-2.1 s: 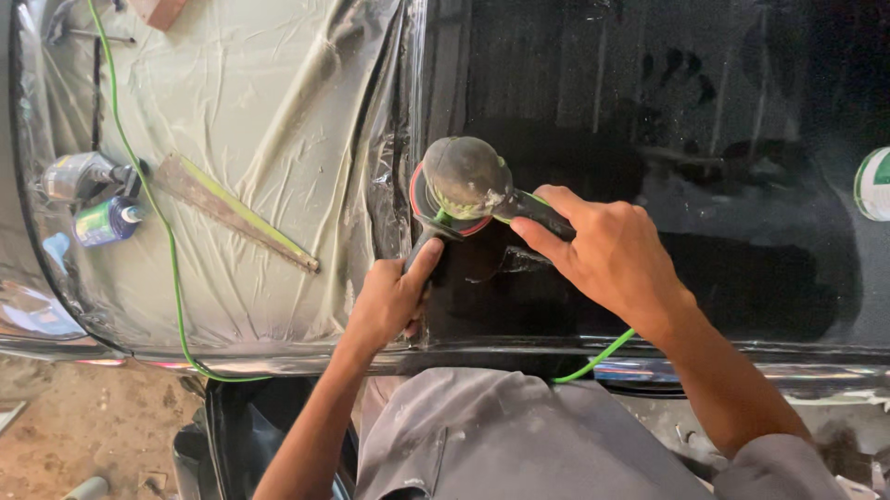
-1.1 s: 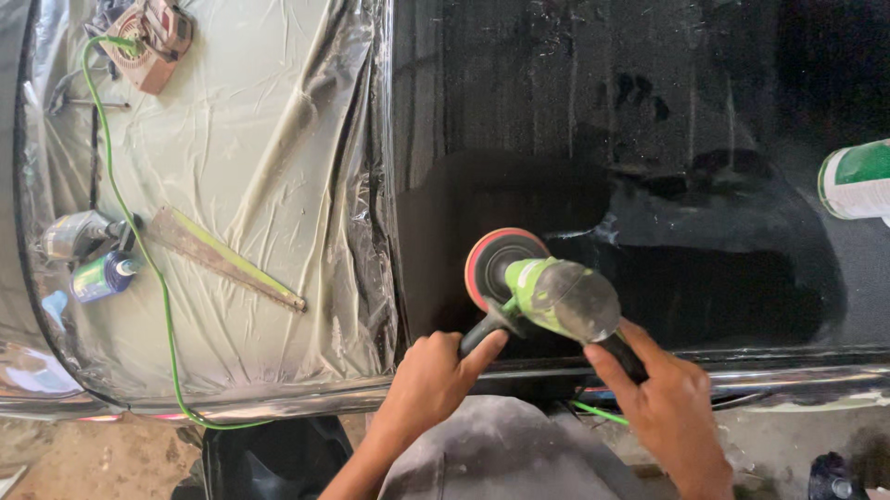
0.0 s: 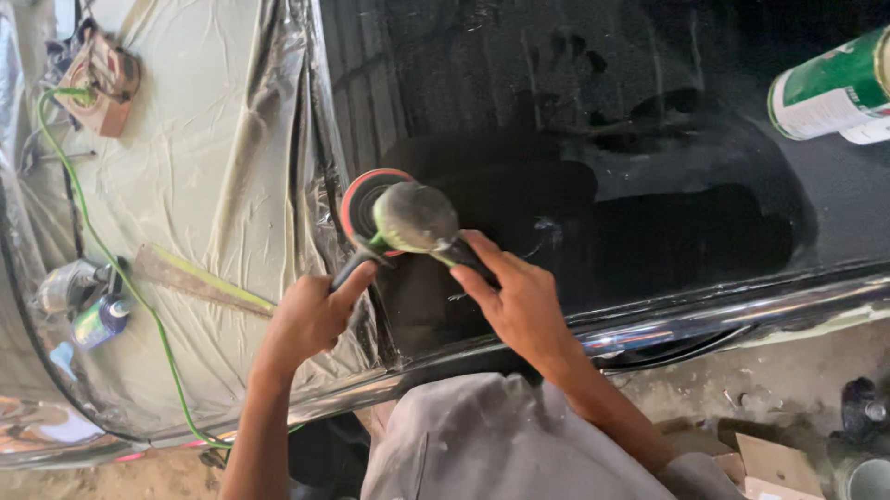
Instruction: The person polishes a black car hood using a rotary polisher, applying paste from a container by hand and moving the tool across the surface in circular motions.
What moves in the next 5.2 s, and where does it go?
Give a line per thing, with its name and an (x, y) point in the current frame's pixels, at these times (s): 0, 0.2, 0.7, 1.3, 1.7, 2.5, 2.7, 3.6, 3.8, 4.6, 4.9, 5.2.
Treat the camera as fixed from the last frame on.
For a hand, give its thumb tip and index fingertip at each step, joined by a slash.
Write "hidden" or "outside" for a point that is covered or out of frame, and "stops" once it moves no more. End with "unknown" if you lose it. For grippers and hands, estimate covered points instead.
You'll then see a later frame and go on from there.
green rotary polisher: (410, 222) (435, 191) (711, 137) (834, 121) (832, 143) (832, 166) (820, 185) (784, 161) (837, 163) (885, 243) (853, 270) (812, 292)
left hand: (371, 269)/(344, 318) (390, 242)/(363, 288) (643, 171)/(576, 184) (767, 136)/(713, 119) (761, 162)/(692, 161) (758, 188)/(685, 185) (745, 205)/(683, 187) (720, 188)/(644, 187) (772, 182)/(699, 171) (818, 249)/(749, 236) (795, 278)/(725, 270) (760, 300)/(695, 296)
right hand: (458, 270)/(469, 231) (481, 244)/(495, 207) (744, 193)/(739, 180) (868, 170)/(851, 183) (865, 194)/(853, 200) (858, 223)/(847, 219) (832, 246)/(836, 236) (815, 220)/(812, 206) (860, 224)/(849, 215) outside/(886, 293) (863, 329)/(860, 318) (820, 352)/(825, 335)

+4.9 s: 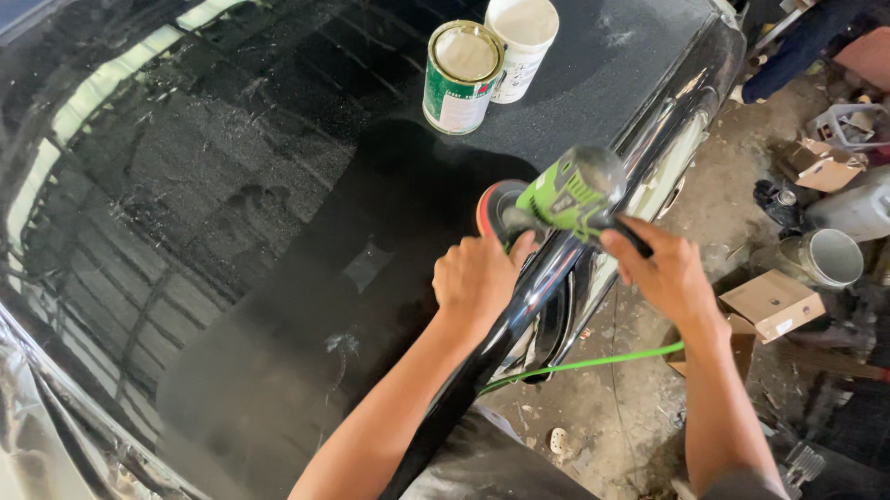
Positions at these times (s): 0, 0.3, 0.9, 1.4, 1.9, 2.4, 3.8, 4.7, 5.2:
green rotary polisher: (563, 199) (553, 239) (494, 331) outside outside outside (424, 349) outside (435, 324)
left hand: (531, 240)/(488, 270) (521, 280)/(482, 312) (462, 386)/(423, 424) outside outside outside (398, 418)/(377, 462) outside (387, 420)/(366, 404)
right hand: (607, 239)/(609, 223) (599, 281)/(599, 257) (548, 377)/(549, 347) outside/(419, 486) outside outside/(419, 476) (492, 379)/(500, 370) outside (520, 355)/(510, 320)

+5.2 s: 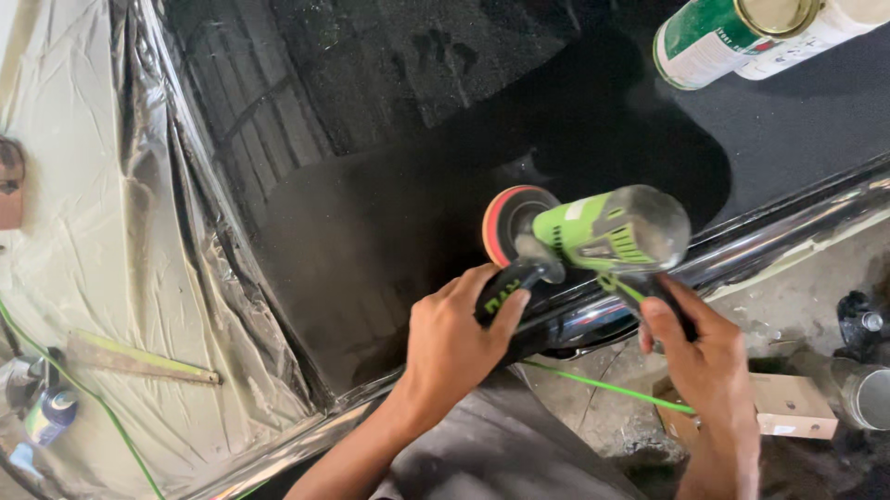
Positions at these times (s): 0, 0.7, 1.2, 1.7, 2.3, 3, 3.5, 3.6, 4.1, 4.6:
green rotary polisher: (598, 233) (548, 188) (425, 233) (709, 124) (418, 224) (641, 48) (318, 234) (305, 276) (208, 262) (211, 245)
left hand: (524, 292)/(501, 269) (476, 245)/(436, 269) (384, 299)/(354, 337) (635, 174)/(566, 195) (386, 303)/(362, 341) (571, 112)/(504, 149) (313, 308)/(310, 350) (306, 355)/(309, 389) (223, 332)/(247, 367) (219, 312)/(242, 336)
right hand: (650, 306)/(649, 271) (591, 257)/(594, 227) (487, 283)/(493, 243) (746, 188)/(739, 172) (504, 268)/(497, 232) (686, 108)/(679, 113) (381, 266)/(388, 223) (361, 307)/(374, 262) (238, 280)/(271, 233) (240, 267)/(275, 219)

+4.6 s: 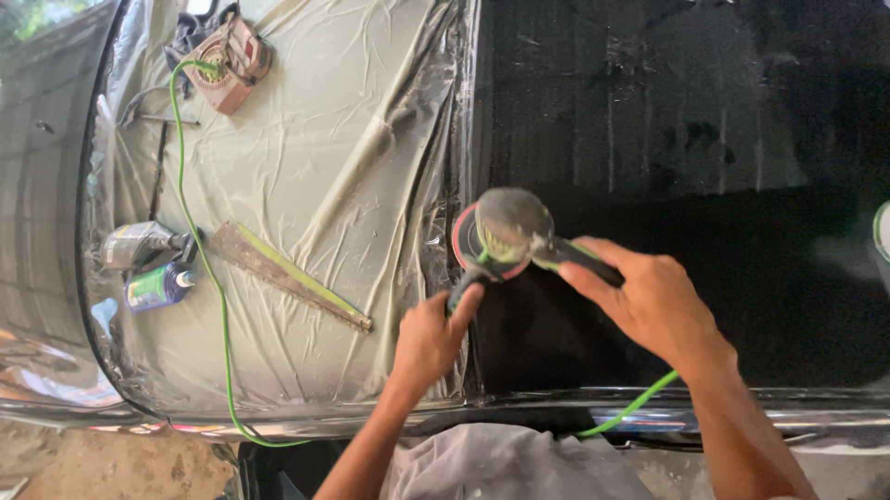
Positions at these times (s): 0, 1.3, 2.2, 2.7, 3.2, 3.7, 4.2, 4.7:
green rotary polisher: (508, 233) (665, 198) (815, 219) (665, 195) (533, 183) (514, 198) (527, 123) (610, 156)
left hand: (476, 290)/(452, 313) (601, 237)/(548, 251) (753, 251)/(673, 257) (611, 240)/(544, 265) (496, 233)/(446, 271) (484, 251)/(439, 292) (496, 177)/(451, 221) (566, 206)/(509, 238)
right hand: (565, 272)/(585, 243) (699, 259)/(700, 249) (847, 286)/(831, 283) (707, 253)/(707, 236) (586, 225)/(590, 208) (574, 238)/(587, 220) (580, 157)/(590, 150) (663, 203)/(666, 192)

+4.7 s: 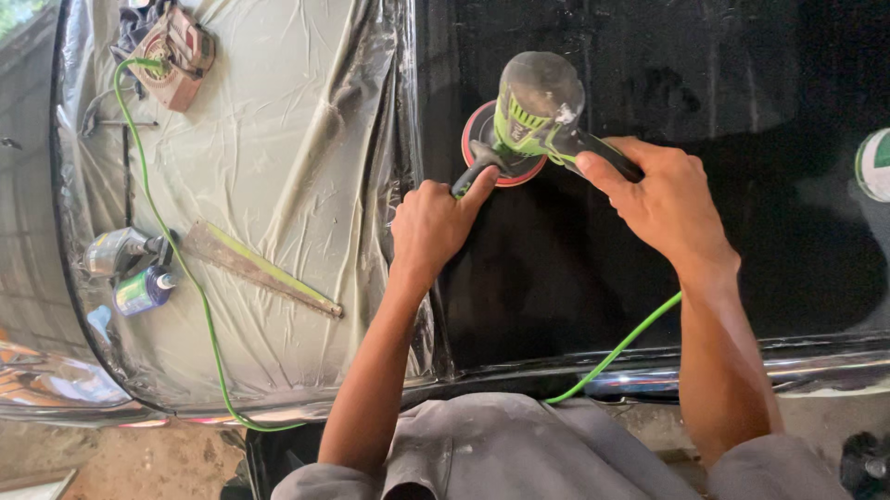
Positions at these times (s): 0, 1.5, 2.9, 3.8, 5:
green rotary polisher: (531, 115) (589, 79) (527, 255) (610, 377) (562, 360)
left hand: (494, 174)/(447, 212) (540, 128)/(478, 160) (490, 306)/(458, 328) (556, 404)/(509, 410) (516, 388)/(475, 393)
right hand: (582, 163)/(594, 149) (658, 134)/(667, 98) (576, 307)/(593, 282) (639, 441)/(655, 397) (590, 417)/(607, 379)

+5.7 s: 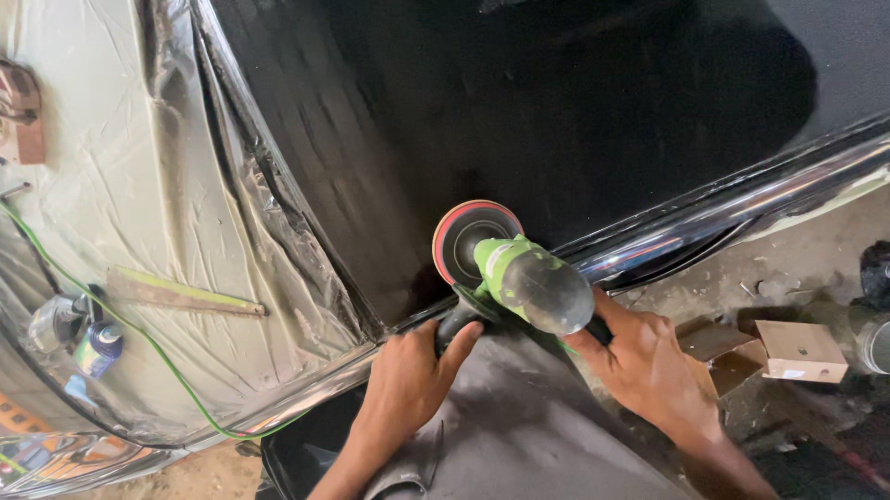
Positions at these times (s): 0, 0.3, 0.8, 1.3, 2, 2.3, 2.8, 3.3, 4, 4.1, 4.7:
green rotary polisher: (526, 279) (594, 265) (684, 237) (571, 257) (568, 250) (693, 216) (799, 187) (888, 138) outside outside outside
left hand: (476, 328)/(443, 346) (538, 312)/(494, 332) (616, 275)/(554, 294) (511, 297)/(465, 320) (489, 309)/(465, 290) (607, 266)/(581, 235) (714, 229)/(677, 215) (789, 181)/(746, 178) (701, 40)/(659, 61) (699, 19)/(656, 43) outside/(626, 19)
right hand: (566, 327)/(577, 286) (630, 315)/(641, 288) (700, 289)/(709, 297) (624, 341)/(640, 286) (609, 308)/(628, 271) (705, 284)/(720, 266) (800, 257)/(803, 249) (887, 208)/(887, 209) (841, 32)/(842, 58) (847, 5)/(847, 26) outside

